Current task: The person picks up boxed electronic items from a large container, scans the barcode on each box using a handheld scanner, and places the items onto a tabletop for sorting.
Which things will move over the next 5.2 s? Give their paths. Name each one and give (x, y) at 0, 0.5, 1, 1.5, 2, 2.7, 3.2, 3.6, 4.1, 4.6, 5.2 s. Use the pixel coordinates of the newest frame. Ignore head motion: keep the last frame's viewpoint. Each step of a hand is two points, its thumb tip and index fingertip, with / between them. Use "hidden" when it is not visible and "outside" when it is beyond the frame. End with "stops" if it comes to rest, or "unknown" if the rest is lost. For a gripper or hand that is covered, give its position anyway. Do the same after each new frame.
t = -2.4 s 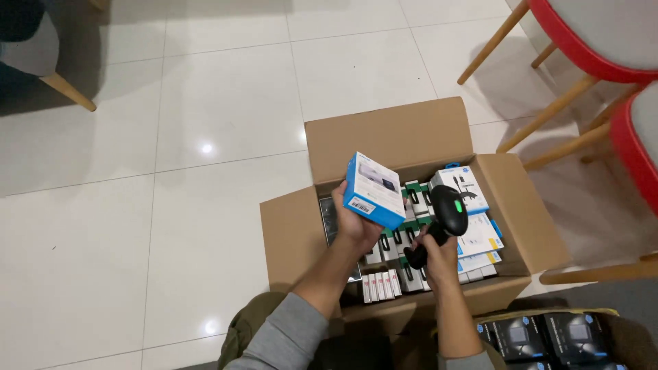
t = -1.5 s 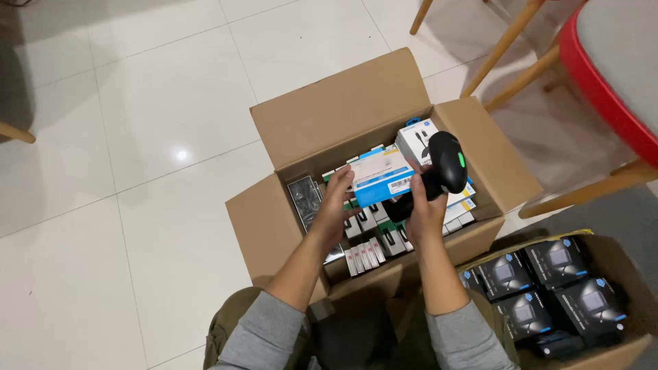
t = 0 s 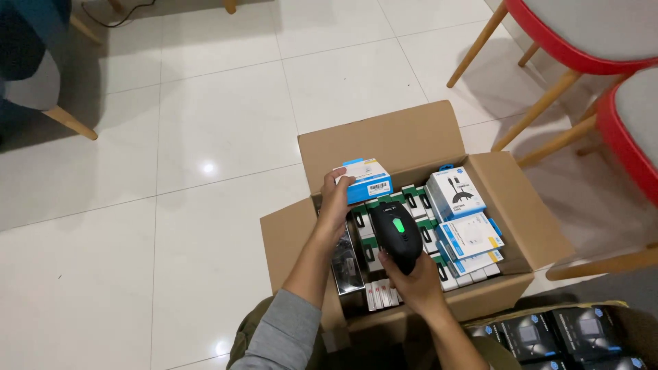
white and blue Anker charger box: (363, 180) (363, 181) (364, 181) (377, 194) (384, 198) (422, 240) outside hidden hidden hidden hidden
black handheld barcode scanner: (397, 234) (400, 234) (403, 231) (412, 209) (413, 217) (414, 227) (414, 227) (414, 227) hidden hidden hidden
left hand: (350, 180)/(347, 170) (349, 178)/(344, 170) (349, 180)/(346, 171) (368, 190)/(361, 183) (376, 195)/(369, 186) (411, 249)/(404, 211) unknown
right hand: (380, 258)/(383, 260) (381, 254)/(386, 270) (383, 252)/(387, 271) (400, 232)/(413, 218) (404, 239)/(418, 221) (436, 259)/(440, 258) unknown

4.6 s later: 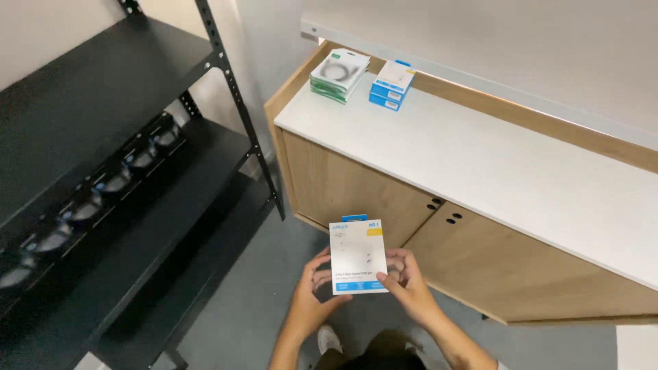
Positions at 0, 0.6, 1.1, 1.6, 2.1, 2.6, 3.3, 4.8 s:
white and blue Anker charger box: (358, 256) (375, 122) (396, 64) (397, 51) (399, 54) (400, 47) (399, 50) hidden
left hand: (351, 294)/(331, 256) (363, 137)/(356, 115) (384, 77)/(377, 59) (385, 63)/(380, 52) (387, 64)/(382, 55) (381, 42)/(383, 52) (380, 38)/(386, 49) (288, 257)/(281, 253)
right hand: (380, 275)/(384, 257) (388, 141)/(395, 131) (391, 88)/(413, 74) (395, 68)/(413, 59) (398, 73)/(415, 64) (417, 42)/(415, 47) (418, 55)/(414, 60) (331, 166)/(322, 161)

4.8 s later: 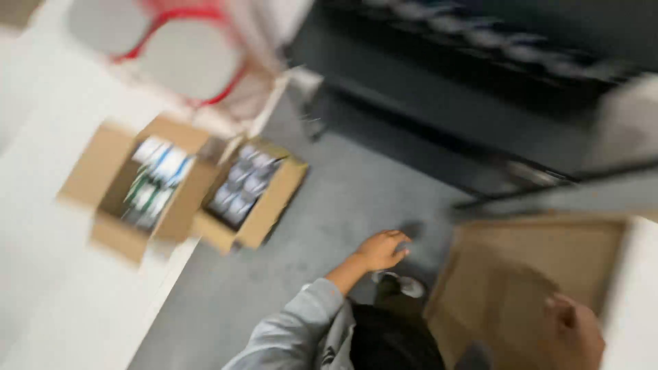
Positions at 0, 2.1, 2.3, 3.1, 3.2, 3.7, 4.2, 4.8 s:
black handheld barcode scanner: hidden (124, 174) (124, 174) (133, 184) (134, 182) (137, 177) (128, 184) (117, 183)
white Vention Lightning cable box: (150, 150) (150, 150) (150, 150) (150, 150) (150, 150) (152, 147) (132, 159) (97, 184)
left hand: (407, 252)/(411, 241) (86, 270)/(86, 278) (120, 245)/(116, 249) (141, 162)/(143, 163) (145, 155)/(146, 157) (150, 152)/(154, 158) (126, 161)/(130, 163) (93, 192)/(93, 187)
right hand: (549, 310)/(556, 295) (122, 257)/(129, 260) (139, 223)/(139, 225) (159, 193)/(152, 183) (158, 192)/(149, 181) (154, 190)/(154, 182) (148, 193)/(148, 181) (138, 194)/(142, 189)

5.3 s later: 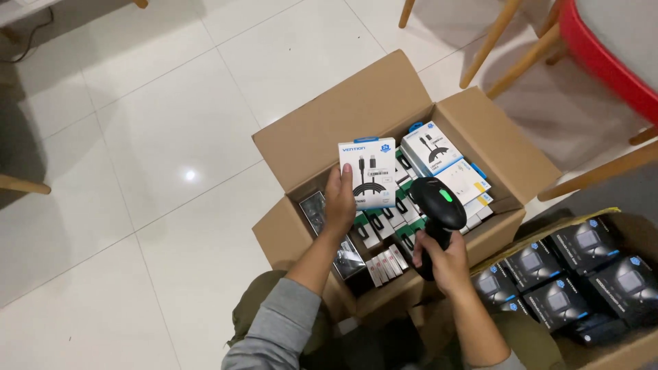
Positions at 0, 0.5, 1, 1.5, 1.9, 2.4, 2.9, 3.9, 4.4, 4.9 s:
black handheld barcode scanner: (437, 211) (408, 225) (412, 222) (411, 223) (412, 223) (426, 204) (401, 199) (405, 178) (432, 131) (465, 96)
white Vention Lightning cable box: (367, 174) (365, 168) (366, 167) (367, 166) (364, 167) (355, 166) (354, 167) (353, 163) (383, 170) (374, 153)
left hand: (349, 166)/(361, 171) (346, 161)/(359, 167) (350, 159)/(363, 168) (348, 159)/(361, 170) (343, 160)/(358, 170) (335, 162)/(349, 166) (333, 165)/(313, 149) (335, 155)/(356, 169) (366, 166)/(390, 182) (336, 160)/(381, 153)
right hand: (419, 230)/(419, 241) (393, 252)/(391, 252) (394, 250)/(392, 250) (396, 251)/(394, 250) (394, 248)/(393, 260) (411, 226)/(418, 225) (396, 216)/(412, 202) (388, 202)/(405, 189) (410, 150)/(420, 136) (434, 129)/(445, 122)

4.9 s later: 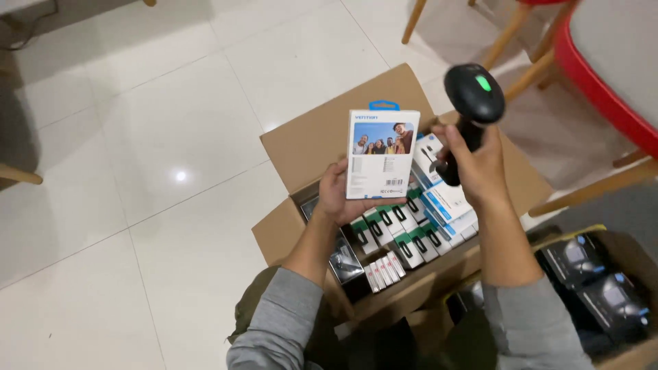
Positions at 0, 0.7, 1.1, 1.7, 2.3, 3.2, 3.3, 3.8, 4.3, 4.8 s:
black handheld barcode scanner: (472, 103) (398, 212) (397, 213) (399, 212) (395, 183) (400, 190) (402, 190) (402, 190) (402, 190) hidden
white Vention Lightning cable box: (381, 153) (347, 136) (349, 137) (347, 138) (342, 143) (353, 143) (358, 145) (442, 182) hidden hidden
left hand: (347, 157)/(389, 153) (314, 138)/(350, 123) (315, 139)/(357, 125) (314, 138)/(353, 124) (308, 137)/(349, 137) (318, 137)/(362, 135) (323, 138)/(368, 139) (393, 166)/(433, 197) unknown
right hand: (441, 132)/(451, 127) (384, 241)/(390, 258) (383, 242)/(386, 255) (385, 238)/(391, 261) (392, 202)/(405, 186) (388, 213)/(409, 194) (392, 207)/(416, 193) (433, 244)/(478, 185) unknown

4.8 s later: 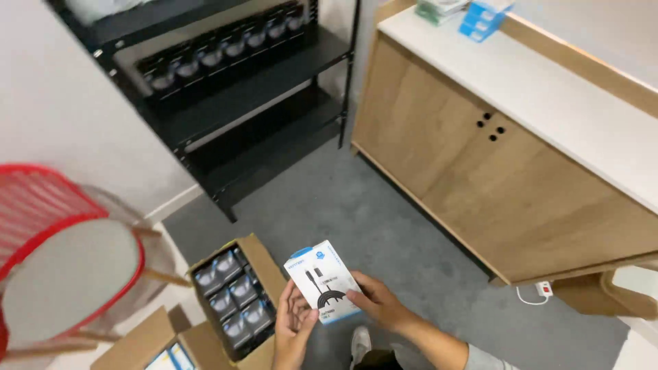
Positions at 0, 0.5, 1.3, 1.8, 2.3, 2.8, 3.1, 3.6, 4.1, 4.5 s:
white Vention Lightning cable box: (323, 282) (390, 201) (476, 98) (511, 74) (519, 65) (514, 70) stops
left hand: (313, 308)/(294, 280) (388, 202)/(367, 179) (475, 74)/(481, 41) (515, 51)/(522, 28) (518, 42)/(525, 30) (514, 43)/(517, 30) (513, 45)/(516, 32) (503, 45)/(505, 32) (471, 65)/(472, 57) (393, 161)/(390, 161)
right hand: (347, 295)/(333, 280) (419, 190)/(413, 183) (500, 76)/(515, 71) (516, 44)/(546, 37) (528, 39)/(554, 32) (527, 45)/(550, 39) (525, 45)/(548, 38) (516, 59)/(533, 53) (480, 91)/(493, 76) (450, 122)/(453, 112)

